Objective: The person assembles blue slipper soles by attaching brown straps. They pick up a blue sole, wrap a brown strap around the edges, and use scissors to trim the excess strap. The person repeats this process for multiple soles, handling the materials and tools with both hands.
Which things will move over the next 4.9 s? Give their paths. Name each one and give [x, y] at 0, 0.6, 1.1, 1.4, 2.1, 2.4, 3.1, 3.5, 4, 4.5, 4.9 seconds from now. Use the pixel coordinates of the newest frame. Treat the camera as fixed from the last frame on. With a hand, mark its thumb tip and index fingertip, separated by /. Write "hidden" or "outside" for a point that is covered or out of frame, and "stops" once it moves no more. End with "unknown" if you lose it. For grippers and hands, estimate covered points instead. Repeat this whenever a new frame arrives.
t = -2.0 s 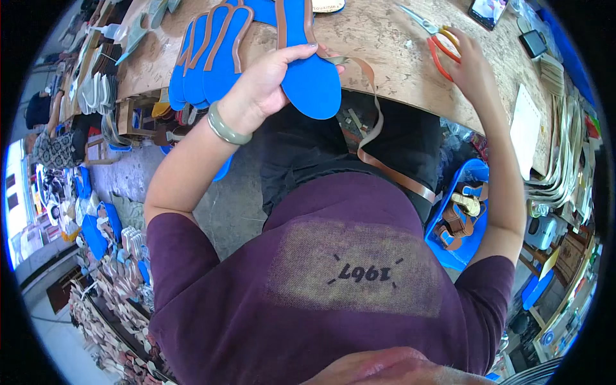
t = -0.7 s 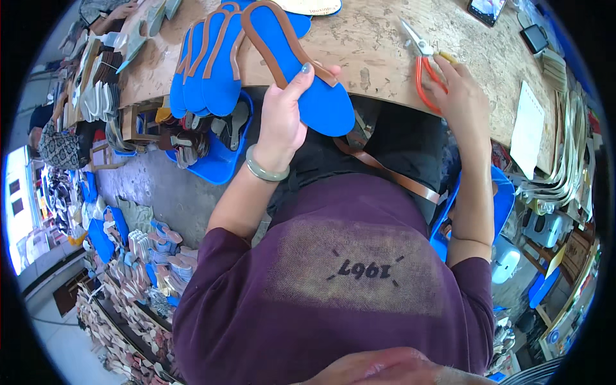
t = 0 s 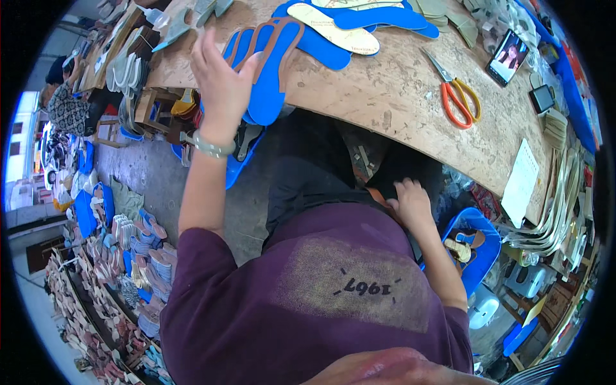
long brown strap: [377, 196] [374, 198] [374, 145] [399, 159] [431, 156] [427, 167] [414, 209] [420, 209] [433, 213] [418, 204] [417, 205]
blue slipper sole: [272, 72] [300, 79] stops
blue slipper sole: [380, 17] [380, 17] [380, 17] [380, 17] [404, 14] [404, 16] [403, 125] [409, 126] [407, 125] [382, 113] [379, 114]
left hand: [249, 50]/[221, 32] [379, 194]/[370, 207] [394, 167]/[387, 187] [382, 193]/[367, 205] [380, 23]/outside [393, 13]/[392, 8] [391, 99]/[396, 89] [393, 103]/[394, 92] [403, 111]/[409, 101] [373, 88]/[393, 82] [375, 92]/[391, 85]
right hand: [391, 195]/[398, 185] [385, 196]/[387, 200] [405, 172]/[366, 148] [436, 112]/[417, 93] [421, 111]/[420, 97] [439, 115]/[437, 108] [426, 118]/[420, 110] [418, 123]/[410, 115] [412, 124]/[402, 121] [400, 130]/[397, 120] [386, 129]/[382, 122]

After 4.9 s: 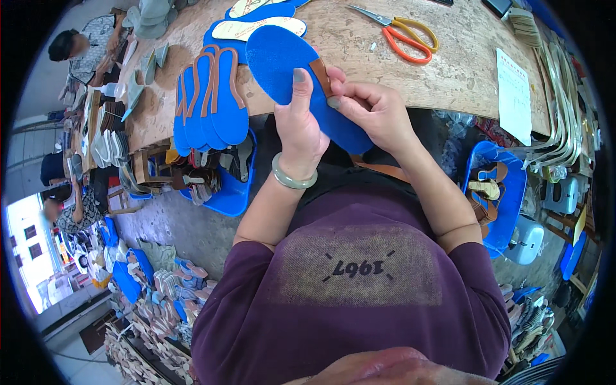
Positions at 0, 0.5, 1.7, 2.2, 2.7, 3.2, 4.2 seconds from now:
long brown strap: [373, 167] [367, 156] [397, 145] [384, 157] [384, 160] [395, 165] [391, 163]
blue slipper sole: [306, 91] [273, 86] [337, 125] [329, 101] [332, 99] [308, 106] [301, 108]
left hand: [298, 73]/[317, 57] [266, 73]/[287, 66] [369, 100]/[372, 97] [306, 52]/[332, 45] [312, 58]/[329, 51] [279, 69]/[309, 68] [272, 64]/[303, 60]
right hand: [334, 101]/[330, 95] [352, 100]/[345, 95] [396, 59]/[394, 48] [369, 76]/[361, 68] [344, 88]/[341, 82] [357, 92]/[350, 87] [344, 105]/[343, 101]

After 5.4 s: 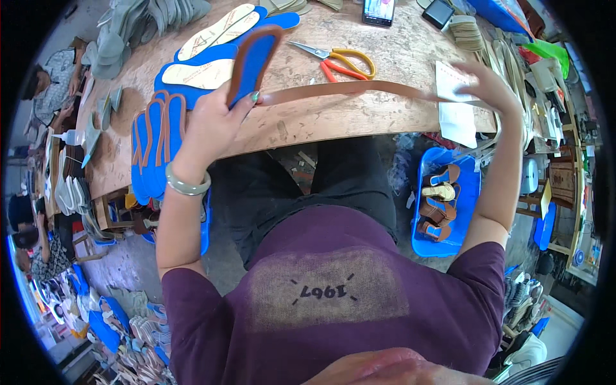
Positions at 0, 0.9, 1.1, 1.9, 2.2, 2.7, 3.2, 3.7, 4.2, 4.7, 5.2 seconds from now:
scissors with orange and yellow handles: [337, 61] [375, 41] [361, 129] [335, 84] [330, 63] stops
long brown strap: [371, 86] [354, 108] [341, 111] [370, 110] [370, 110] [381, 107] [382, 108] [379, 106] [379, 106] [376, 115] [383, 115]
blue slipper sole: [252, 67] [211, 103] [204, 104] [217, 115] [222, 122] [155, 143] [183, 138] stops
blue slipper sole with cream underside: [204, 74] [204, 74] [204, 74] [204, 74] [204, 74] [204, 74] [206, 73] [192, 18] [247, 75] [253, 104] [262, 106]
left hand: [248, 100]/[249, 96] [233, 85]/[243, 78] [246, 95]/[251, 89] [233, 98]/[243, 90] [238, 108]/[247, 102] [159, 114]/[140, 105] [207, 95]/[212, 64] [180, 26]/[181, 23] [218, 52]/[232, 43] [239, 92]/[229, 68] [265, 98]/[255, 76]
right hand: [455, 88]/[449, 66] [392, 59]/[386, 27] [376, 172]/[353, 112] [329, 88]/[331, 72] [272, 106]/[268, 105] [302, 97]/[295, 89] [303, 97]/[299, 85] [284, 96]/[271, 88] [274, 62]/[266, 54] [289, 86]/[283, 82] [284, 103]/[280, 97]

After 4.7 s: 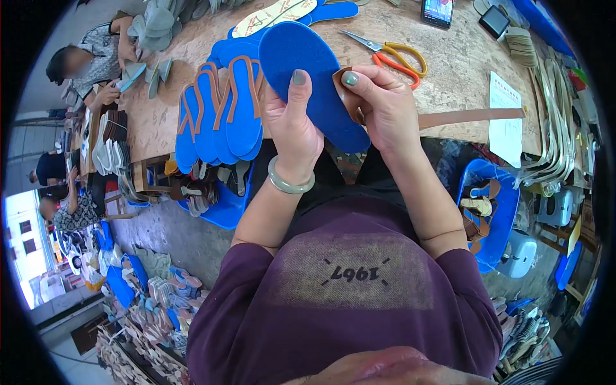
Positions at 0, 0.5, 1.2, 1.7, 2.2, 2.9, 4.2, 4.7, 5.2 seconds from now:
long brown strap: [433, 119] [440, 120] [414, 127] [417, 123] [424, 137] [410, 58] [432, 129] [436, 130] [437, 130]
blue slipper sole with cream underside: [315, 89] [322, 91] [280, 97] [280, 94] [248, 102] [344, 78] [328, 107] [306, 111] [303, 105]
left hand: [299, 74]/[290, 50] [326, 84]/[316, 60] [265, 71]/[291, 57] [298, 82]/[305, 71] [243, 89]/[273, 76] [358, 97]/[357, 79] [312, 60]/[334, 56] [299, 74]/[322, 73] [330, 91]/[339, 77]
right hand: [350, 75]/[344, 71] [343, 91]/[339, 85] [324, 103]/[319, 97] [324, 97]/[316, 92] [336, 121]/[333, 114] [369, 35]/[358, 22] [344, 93]/[343, 84] [360, 105]/[354, 96] [352, 107]/[348, 101]

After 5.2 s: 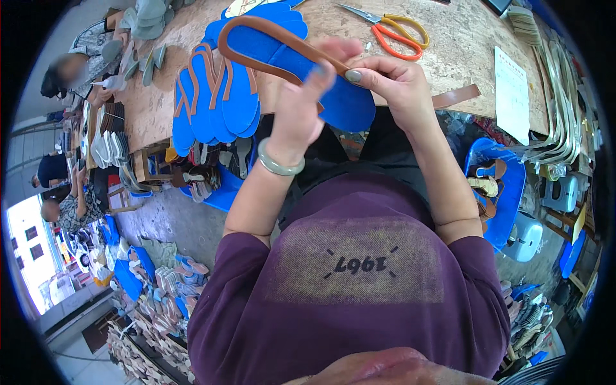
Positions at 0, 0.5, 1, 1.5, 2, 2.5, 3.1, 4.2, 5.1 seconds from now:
scissors with orange and yellow handles: [388, 30] [388, 30] [393, 11] [422, 98] [369, 131] [369, 143] [385, 68] [378, 16] [378, 16]
long brown strap: [443, 99] [368, 55] [354, 54] [389, 63] [387, 60] [390, 66] [364, 75] [364, 75] [397, 69]
blue slipper sole with cream underside: [298, 73] [324, 47] [281, 52] [276, 41] [327, 108] [332, 125] [262, 72] [223, 85] [208, 97]
blue slipper sole: hidden hidden hidden hidden hidden hidden hidden [248, 26] [265, 71]
left hand: [327, 57]/[336, 44] [316, 62]/[321, 48] [300, 51]/[309, 51] [304, 41]/[309, 38] [327, 94]/[319, 75] [327, 102]/[323, 86] [278, 57]/[287, 52] [254, 78]/[236, 52] [243, 53]/[258, 42]
right hand: [352, 75]/[347, 70] [416, 34]/[413, 26] [409, 17]/outside [431, 108]/[407, 96] [351, 151]/[360, 120] [353, 165]/[362, 128] [370, 76]/[371, 49] [286, 38]/[291, 24] [326, 82]/[324, 76]

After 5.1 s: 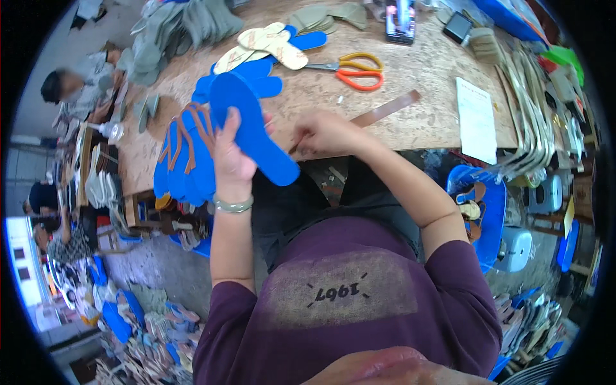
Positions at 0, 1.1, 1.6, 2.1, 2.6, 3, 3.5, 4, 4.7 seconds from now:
long brown strap: [366, 118] [332, 137] [337, 152] [303, 127] [288, 116] [294, 138] [301, 142] [320, 114] [323, 93]
blue slipper sole: [250, 130] [291, 118] [295, 116] [275, 125] [266, 120] [245, 134] [242, 131] [315, 119] [314, 143]
left hand: [231, 113]/[244, 102] [281, 104]/[280, 92] [302, 113]/[298, 95] [261, 109]/[283, 90] [280, 114]/[293, 98] [249, 121]/[268, 116] [239, 126]/[268, 117] [325, 133]/[317, 121] [310, 104]/[330, 110]
right hand: [304, 137]/[302, 131] [322, 108]/[319, 106] [314, 118]/[310, 115] [311, 128]/[305, 119] [301, 135]/[297, 124] [322, 138]/[316, 133] [318, 148]/[316, 139] [323, 97]/[313, 93] [342, 98]/[335, 87]

